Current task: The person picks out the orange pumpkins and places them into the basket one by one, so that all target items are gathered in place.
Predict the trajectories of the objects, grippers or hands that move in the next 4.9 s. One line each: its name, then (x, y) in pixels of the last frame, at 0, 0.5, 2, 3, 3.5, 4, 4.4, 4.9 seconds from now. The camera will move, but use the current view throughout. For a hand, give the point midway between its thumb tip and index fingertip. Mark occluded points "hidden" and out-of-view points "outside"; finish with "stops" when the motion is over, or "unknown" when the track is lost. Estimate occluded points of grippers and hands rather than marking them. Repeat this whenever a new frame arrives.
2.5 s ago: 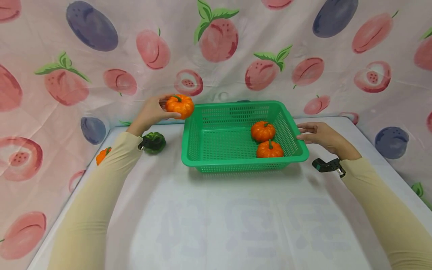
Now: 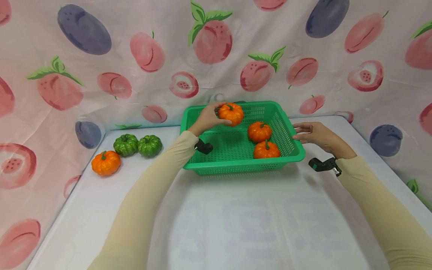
small orange pumpkin: (231, 115) (238, 114) (236, 128) (236, 131) stops
left hand: (231, 113) (238, 113) (237, 125) (237, 128) (237, 128) (236, 130) (235, 131) (232, 130)

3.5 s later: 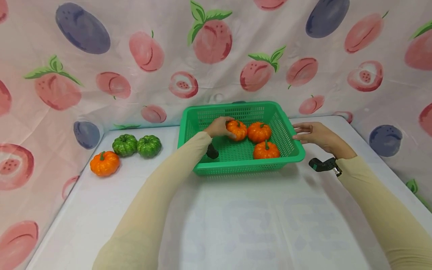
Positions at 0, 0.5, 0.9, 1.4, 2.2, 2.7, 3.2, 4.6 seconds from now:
left hand: (237, 128) (236, 130) (235, 131) (232, 130) (232, 122) (233, 112) (232, 105) (226, 98)

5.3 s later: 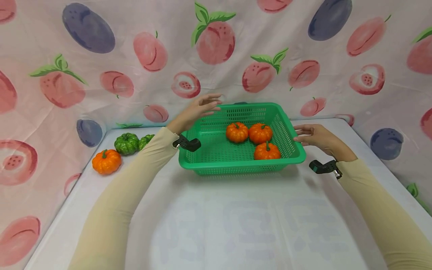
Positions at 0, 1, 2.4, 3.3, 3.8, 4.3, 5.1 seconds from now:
left hand: (221, 99) (186, 102) (140, 111) (123, 125) (111, 132) (106, 137) (101, 143)

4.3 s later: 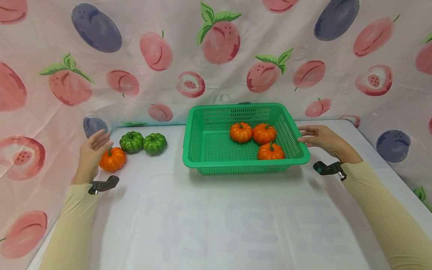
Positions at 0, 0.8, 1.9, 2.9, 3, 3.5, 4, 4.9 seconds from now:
small orange pumpkin: (113, 160) (113, 160) (113, 160) (111, 159) (111, 159) (111, 158) (111, 158) (105, 150)
left hand: (112, 135) (107, 141) (109, 150) (112, 157) (112, 157) (112, 157) (111, 156) (104, 149)

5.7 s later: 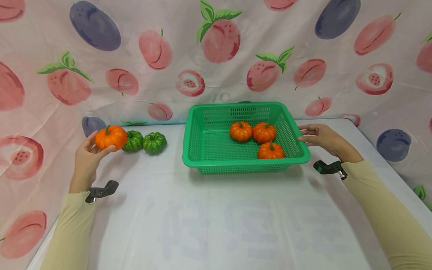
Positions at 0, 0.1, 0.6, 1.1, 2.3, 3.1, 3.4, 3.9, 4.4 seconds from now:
small orange pumpkin: (111, 139) (113, 137) (124, 132) (134, 128) (167, 113) (192, 109) (200, 109) (209, 111) (220, 113)
left hand: (108, 138) (110, 136) (121, 132) (132, 126) (165, 111) (189, 106) (198, 106) (208, 107) (220, 111)

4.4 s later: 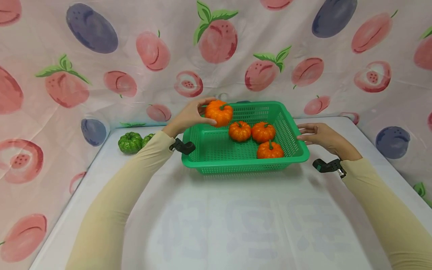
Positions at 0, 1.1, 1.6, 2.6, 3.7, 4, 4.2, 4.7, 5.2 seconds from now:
small orange pumpkin: (219, 113) (238, 127) (239, 134) (242, 142) (240, 148) stops
left hand: (219, 111) (239, 124) (240, 131) (243, 138) (243, 145) stops

